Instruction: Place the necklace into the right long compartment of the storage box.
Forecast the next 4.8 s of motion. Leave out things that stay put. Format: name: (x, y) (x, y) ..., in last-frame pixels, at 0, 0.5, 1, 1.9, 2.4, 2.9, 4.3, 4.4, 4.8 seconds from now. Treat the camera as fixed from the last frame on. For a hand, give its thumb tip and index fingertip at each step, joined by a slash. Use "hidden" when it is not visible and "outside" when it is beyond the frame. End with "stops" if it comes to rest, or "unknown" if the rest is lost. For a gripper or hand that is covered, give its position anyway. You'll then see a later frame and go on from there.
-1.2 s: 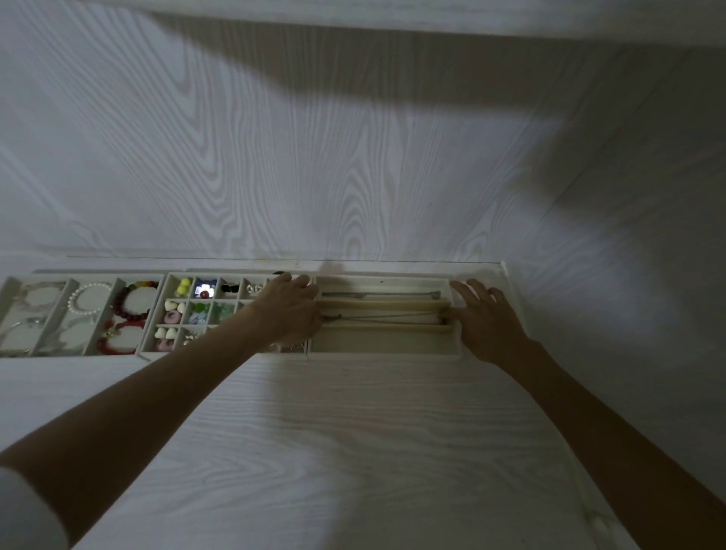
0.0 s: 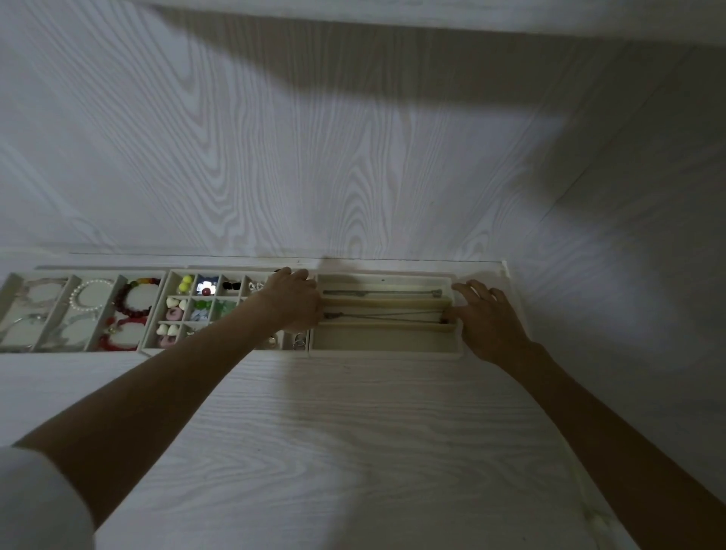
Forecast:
thin necklace with black pendant: hidden hidden hidden (72, 434) (89, 431) (104, 436) (373, 365) (384, 348) (420, 302)
left hand: (325, 301)/(307, 304) (324, 300)/(312, 307) (316, 282)/(309, 297) (11, 467)/(33, 436) (71, 432)/(78, 431) (98, 434)/(110, 449) (339, 385)/(342, 382) (339, 370)/(342, 366) (352, 320)/(353, 320)
right hand: (467, 321)/(442, 311) (463, 316)/(438, 307) (472, 308)/(449, 295) (147, 436)/(98, 416) (151, 435)/(103, 413) (128, 465)/(123, 433) (421, 347)/(420, 355) (446, 329)/(442, 335) (500, 286)/(499, 292)

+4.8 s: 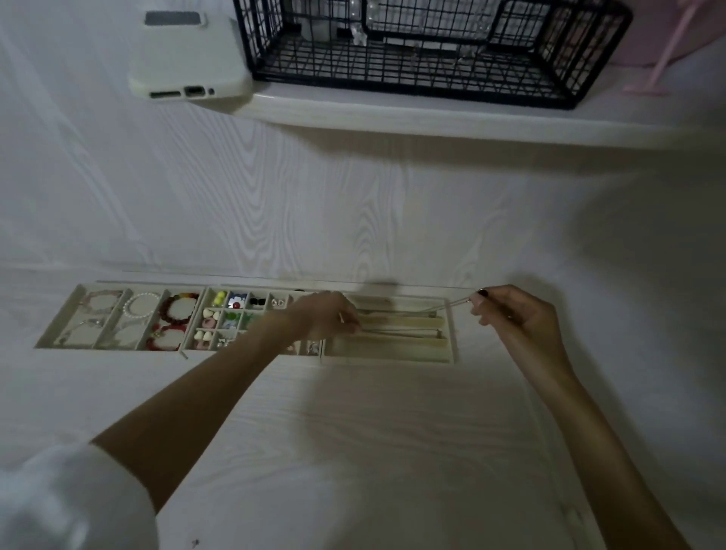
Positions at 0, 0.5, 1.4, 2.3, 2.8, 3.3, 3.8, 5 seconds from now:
thin necklace with black pendant: (415, 311) (403, 342) (386, 352) stops
left hand: (361, 328)/(361, 329) (349, 337)/(351, 331) (328, 342)/(323, 325) (330, 343)/(325, 333) (332, 344)/(327, 333) (332, 337)/(327, 329) (328, 329)/(329, 323) (331, 331)/(325, 323)
right hand: (473, 296)/(472, 299) (466, 331)/(462, 331) (433, 352)/(442, 352) (478, 380)/(451, 360) (469, 368)/(448, 352) (436, 345)/(436, 346) (437, 345)/(439, 345) (449, 345)/(439, 340)

